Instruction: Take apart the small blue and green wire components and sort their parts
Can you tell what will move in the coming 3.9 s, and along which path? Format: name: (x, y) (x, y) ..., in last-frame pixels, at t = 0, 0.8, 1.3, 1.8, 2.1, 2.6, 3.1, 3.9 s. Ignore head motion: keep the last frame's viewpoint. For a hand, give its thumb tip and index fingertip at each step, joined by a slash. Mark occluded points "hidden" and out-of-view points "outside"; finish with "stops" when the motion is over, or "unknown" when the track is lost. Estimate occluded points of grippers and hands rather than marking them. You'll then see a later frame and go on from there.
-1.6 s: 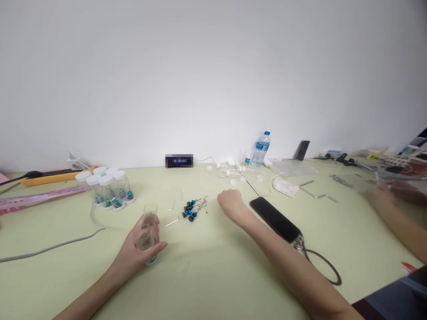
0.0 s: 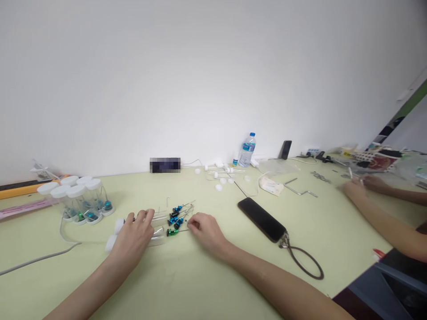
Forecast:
pair of clear plastic tubes: (137, 234) (133, 239) (154, 243) (160, 237) (143, 226) (131, 227) (170, 255) (150, 213)
green wire component: (172, 232) hidden hidden hidden (167, 225) stops
black wire component: hidden (126, 226) hidden hidden hidden (160, 236) stops
left hand: (137, 230)/(143, 235) (140, 237)/(146, 244) (153, 246)/(156, 249) (157, 254)/(157, 260) (137, 234)/(133, 243) (147, 215)/(139, 233) (186, 261)/(192, 248) (150, 224)/(160, 209)
right hand: (192, 225)/(189, 229) (177, 241)/(168, 232) (174, 243)/(165, 230) (188, 217)/(177, 233) (193, 208)/(189, 220) (179, 231)/(177, 240) (169, 266)/(169, 254) (157, 214)/(143, 208)

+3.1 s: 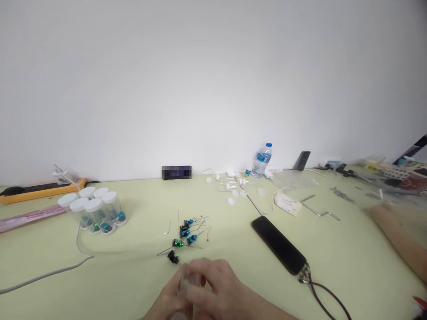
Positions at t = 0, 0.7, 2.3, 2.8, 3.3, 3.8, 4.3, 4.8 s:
pair of clear plastic tubes: (185, 292) (167, 246) (245, 176) hidden hidden hidden hidden hidden
pair of clear plastic tubes: (101, 214) (101, 214) (101, 214) (101, 214) (98, 213) (104, 212) (109, 215) (141, 254)
pair of white tube caps: hidden hidden hidden hidden hidden hidden (115, 202) (142, 248)
left hand: (201, 298)/(206, 280) (165, 254)/(176, 237) (112, 207)/(107, 198) (112, 213)/(105, 193) (106, 204)/(93, 194) (125, 202)/(109, 207) (129, 204)/(120, 201) (148, 253)/(148, 233)
right hand: (187, 317)/(185, 296) (177, 255)/(162, 247) (248, 170)/(250, 164) (250, 169)/(252, 167) (203, 188)/(199, 183) (192, 230)/(191, 218) (183, 232)/(182, 224) (142, 272)/(143, 215)

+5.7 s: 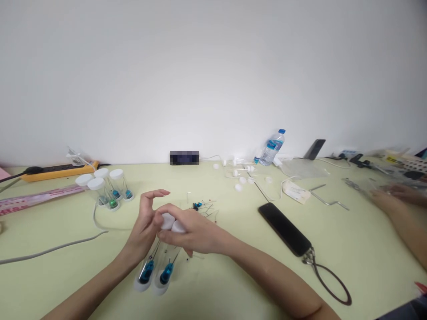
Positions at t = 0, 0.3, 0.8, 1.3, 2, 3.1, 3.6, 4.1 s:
pair of clear plastic tubes: (160, 254) (167, 243) (173, 258) (172, 241) (164, 224) hidden (158, 209) (155, 207)
blue wire component: (166, 274) (172, 259) (175, 288) (178, 258) (171, 238) (182, 218) (195, 214) hidden
blue wire component: (146, 271) (153, 255) (158, 274) (160, 254) (152, 238) hidden hidden hidden
pair of white tube caps: (172, 223) (182, 205) (213, 183) hidden hidden (270, 191) stops
left hand: (163, 213)/(164, 197) (182, 249)/(193, 232) (188, 260)/(194, 253) (187, 241)/(190, 230) (176, 219)/(179, 213) unknown
right hand: (160, 237)/(154, 224) (175, 211)/(169, 204) (208, 171)/(199, 177) (265, 185)/(268, 184) (254, 173)/(255, 174) (198, 211)/(196, 213) (206, 213)/(205, 217) (184, 236)/(175, 216)

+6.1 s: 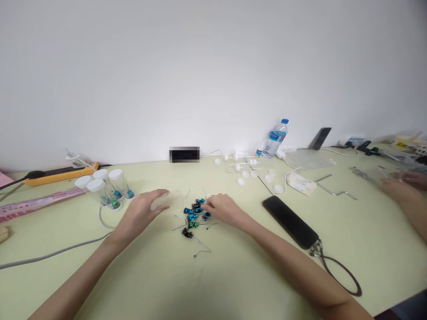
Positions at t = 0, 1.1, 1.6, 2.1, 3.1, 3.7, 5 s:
pair of clear plastic tubes: (162, 203) (292, 170) hidden hidden hidden hidden hidden
pair of clear plastic tubes: (99, 193) (99, 193) (96, 190) (99, 193) (163, 227) (129, 236) (169, 240)
green wire component: (114, 204) (114, 204) (114, 203) (113, 205) (184, 241) (145, 258) (171, 256)
blue wire component: hidden hidden hidden hidden (170, 249) (131, 259) (154, 253)
pair of white tube caps: (89, 183) (89, 183) (86, 182) (93, 184) (141, 203) (115, 209) (184, 209)
right hand: (204, 205)/(211, 214) (294, 156)/(291, 157) (288, 167)/(292, 166) (264, 162)/(269, 161) (171, 272)/(167, 249) (205, 162)/(192, 159) (195, 190)/(192, 198)

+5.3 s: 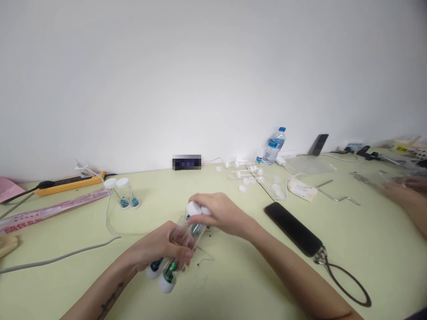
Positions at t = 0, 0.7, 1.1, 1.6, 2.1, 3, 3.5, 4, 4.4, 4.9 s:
pair of clear plastic tubes: (175, 249) (176, 236) (172, 233) (164, 225) (167, 233) (164, 229) (160, 222) (167, 219) (168, 233) (156, 219)
green wire component: (170, 271) (181, 251) (176, 247) (157, 244) (163, 248) (209, 223) (207, 223) hidden hidden hidden
blue wire component: (156, 264) (164, 255) (160, 252) hidden hidden hidden hidden hidden hidden (192, 219)
pair of white tube caps: (198, 210) (271, 187) (274, 188) (281, 192) (281, 192) hidden hidden hidden hidden hidden
left hand: (194, 256)/(193, 253) (194, 242)/(197, 228) (192, 238)/(195, 225) (186, 231)/(182, 218) (185, 235)/(183, 229) (178, 235)/(173, 231) (156, 224)/(170, 221) (181, 219)/(179, 209) (171, 227)/(182, 214) (158, 219)/(170, 211)
right hand: (189, 216)/(193, 209) (271, 186)/(270, 183) (245, 171)/(242, 171) (198, 218)/(191, 212) (189, 230)/(182, 231) (226, 215)/(224, 226) (224, 221)/(220, 218) (203, 226)/(192, 220) (179, 254)/(167, 240) (206, 206)/(205, 213)

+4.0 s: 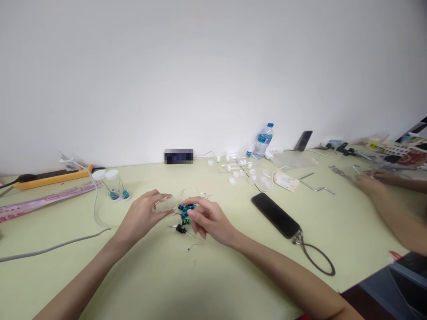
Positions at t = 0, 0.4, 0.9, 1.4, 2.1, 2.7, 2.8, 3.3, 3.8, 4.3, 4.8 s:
pair of clear plastic tubes: (159, 207) (159, 220) (148, 209) (151, 198) (152, 197) (155, 202) (156, 204) (184, 230) (190, 226) (262, 176) (273, 175)
black wire component: (181, 229) (181, 229) (181, 229) (181, 229) (181, 229) (165, 224) (164, 224) (157, 221) stops
left hand: (172, 207)/(171, 198) (162, 215)/(174, 203) (150, 208)/(162, 201) (153, 200)/(165, 193) (166, 194)/(165, 188) (168, 197)/(169, 190) (170, 198)/(172, 192) (190, 238)/(187, 237) (191, 234)/(186, 205) (185, 223)/(182, 210) (177, 218)/(175, 207)
right hand: (192, 211)/(183, 207) (169, 236)/(159, 225) (196, 195)/(195, 202) (204, 203)/(204, 209) (230, 261)/(224, 222) (191, 236)/(190, 206) (192, 233)/(193, 203) (198, 247)/(196, 227) (212, 217)/(207, 220) (268, 170)/(266, 172) (275, 170)/(274, 171)

